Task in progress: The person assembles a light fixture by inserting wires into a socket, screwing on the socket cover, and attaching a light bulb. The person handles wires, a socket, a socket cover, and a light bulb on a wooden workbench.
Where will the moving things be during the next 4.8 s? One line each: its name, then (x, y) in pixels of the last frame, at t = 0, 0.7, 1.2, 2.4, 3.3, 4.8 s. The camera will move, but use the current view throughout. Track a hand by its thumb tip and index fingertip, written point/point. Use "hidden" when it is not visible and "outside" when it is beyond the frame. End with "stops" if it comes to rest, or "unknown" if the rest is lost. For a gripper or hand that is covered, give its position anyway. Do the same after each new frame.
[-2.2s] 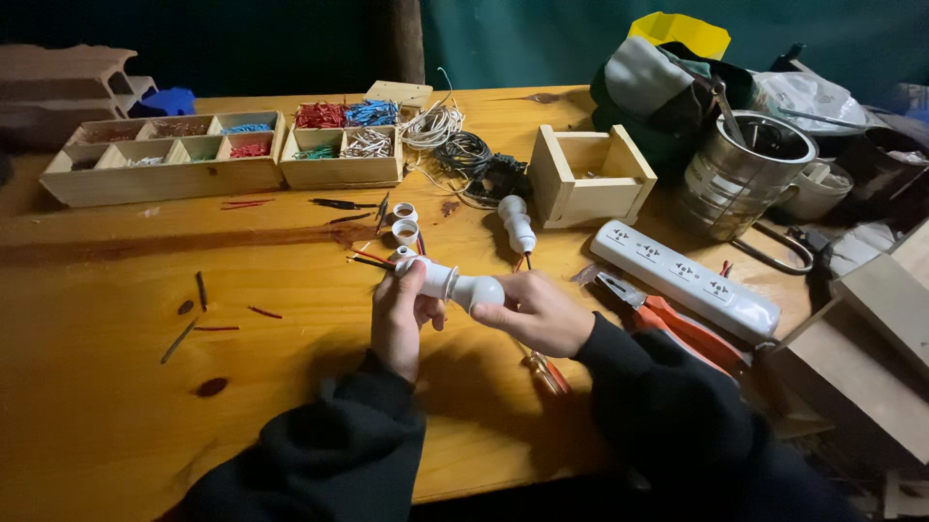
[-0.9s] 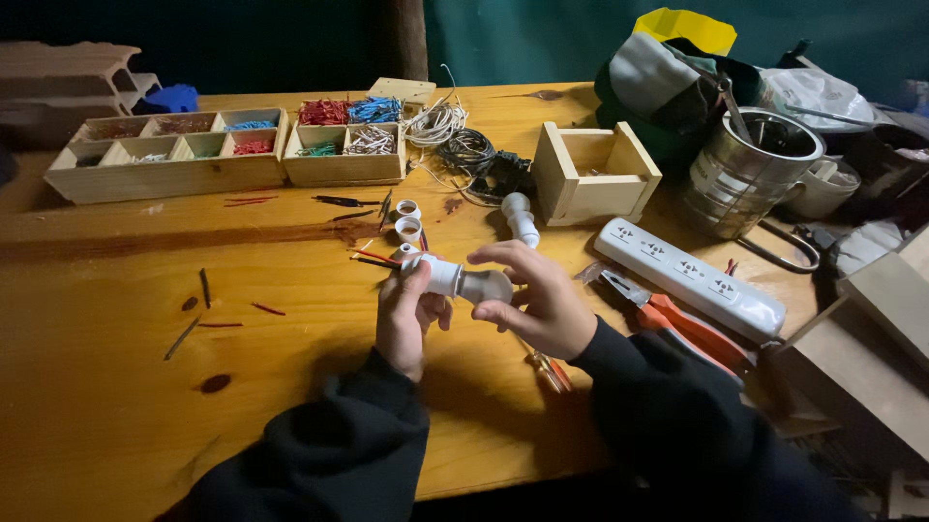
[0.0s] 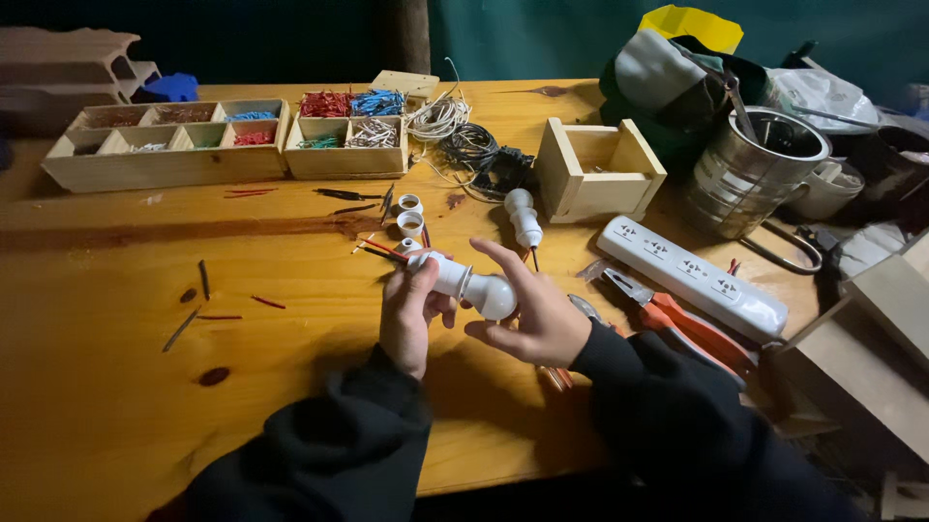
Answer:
right hand: (473, 329)/(472, 235) (480, 304)/(487, 289) (494, 285)/(506, 334) (482, 295)/(488, 281) (470, 312)/(478, 264) (477, 304)/(484, 261)

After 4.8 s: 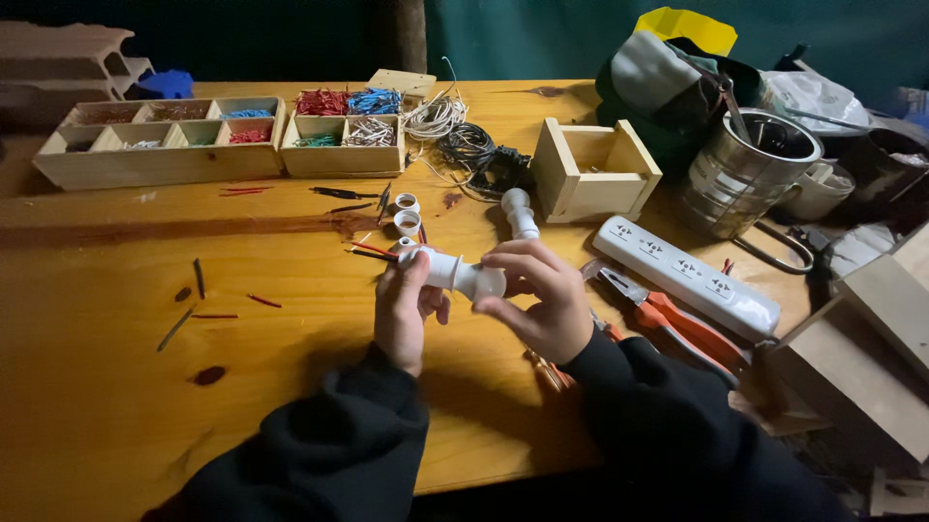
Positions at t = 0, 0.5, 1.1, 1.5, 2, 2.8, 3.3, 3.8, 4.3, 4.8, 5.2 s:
white light bulb: (483, 283) (488, 286) (489, 293) (489, 298) (488, 296) (488, 300) (501, 285) (513, 277) (517, 273) (531, 255) (544, 231)
white lamp socket with red and black wires: (437, 270) (440, 273) (439, 282) (438, 288) (438, 288) (439, 289) (450, 280) (460, 273) (464, 273) (482, 275) (500, 265)
left hand: (422, 257)/(438, 256) (428, 258)/(443, 258) (440, 267)/(451, 277) (453, 274)/(455, 283) (455, 276)/(454, 283) (453, 276)/(455, 282) (453, 272)/(463, 269) (439, 266)/(450, 257) (444, 274)/(456, 258) (465, 293)/(475, 261) (482, 303)/(480, 258)
right hand: (474, 302)/(482, 259) (479, 300)/(483, 268) (466, 310)/(479, 269) (474, 310)/(477, 283) (479, 297)/(468, 293) (477, 297)/(467, 308) (472, 299)/(468, 263) (469, 306)/(476, 251) (479, 300)/(478, 250) (495, 293)/(480, 253) (526, 254)/(498, 246)

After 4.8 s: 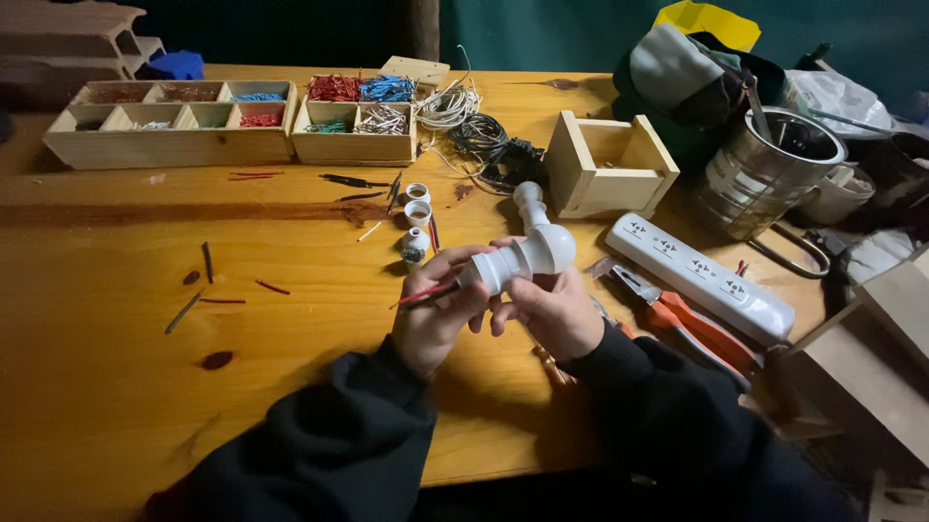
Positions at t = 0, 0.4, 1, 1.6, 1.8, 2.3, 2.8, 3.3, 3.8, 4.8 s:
white light bulb: (547, 251) (561, 227) (669, 195) (747, 208) (767, 201) (787, 194) (772, 195) (765, 186) (774, 175) (854, 137)
white lamp socket with red and black wires: (496, 270) (513, 260) (624, 257) (708, 253) (723, 242) (736, 235) (729, 234) (732, 230) (743, 224) (823, 190)
left hand: (479, 288)/(489, 256) (496, 299)/(495, 252) (584, 334)/(582, 325) (655, 297)/(659, 292) (663, 284)/(667, 284) (672, 276)/(676, 274) (668, 278)/(673, 279) (681, 283)/(681, 283) (688, 273)/(679, 280) (765, 257)/(785, 245)
right hand: (509, 288)/(494, 247) (542, 250)/(512, 241) (661, 243)/(619, 224) (698, 265)/(708, 226) (713, 254)/(725, 215) (720, 249)/(730, 202) (717, 250)/(726, 200) (720, 248)/(746, 181) (722, 240)/(743, 183) (811, 208)/(820, 154)

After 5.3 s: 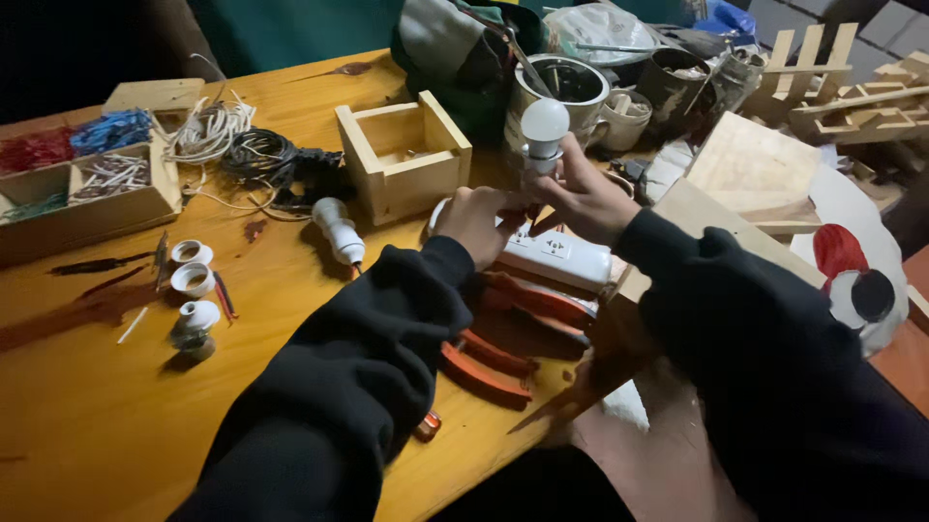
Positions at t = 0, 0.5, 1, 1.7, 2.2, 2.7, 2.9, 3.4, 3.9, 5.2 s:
white light bulb: (544, 123) (552, 129) (557, 127) (566, 128) (558, 135) (556, 137) (557, 136) (544, 147) (544, 147) (572, 151)
white lamp socket with red and black wires: (541, 160) (545, 164) (547, 163) (552, 165) (546, 170) (546, 171) (547, 171) (536, 184) (536, 183) (553, 184)
left hand: (525, 218)/(522, 211) (515, 219)/(519, 209) (514, 218)/(519, 209) (516, 221)/(520, 210) (514, 223)/(521, 213) (512, 224)/(520, 215) stops
right hand: (535, 176)/(532, 146) (531, 179)/(533, 154) (539, 177)/(539, 146) (545, 180)/(548, 137) (536, 185)/(537, 146) (534, 184)/(539, 141) (533, 185)/(539, 139) (532, 199)/(534, 152) (528, 195)/(531, 148) (539, 198)/(541, 168)

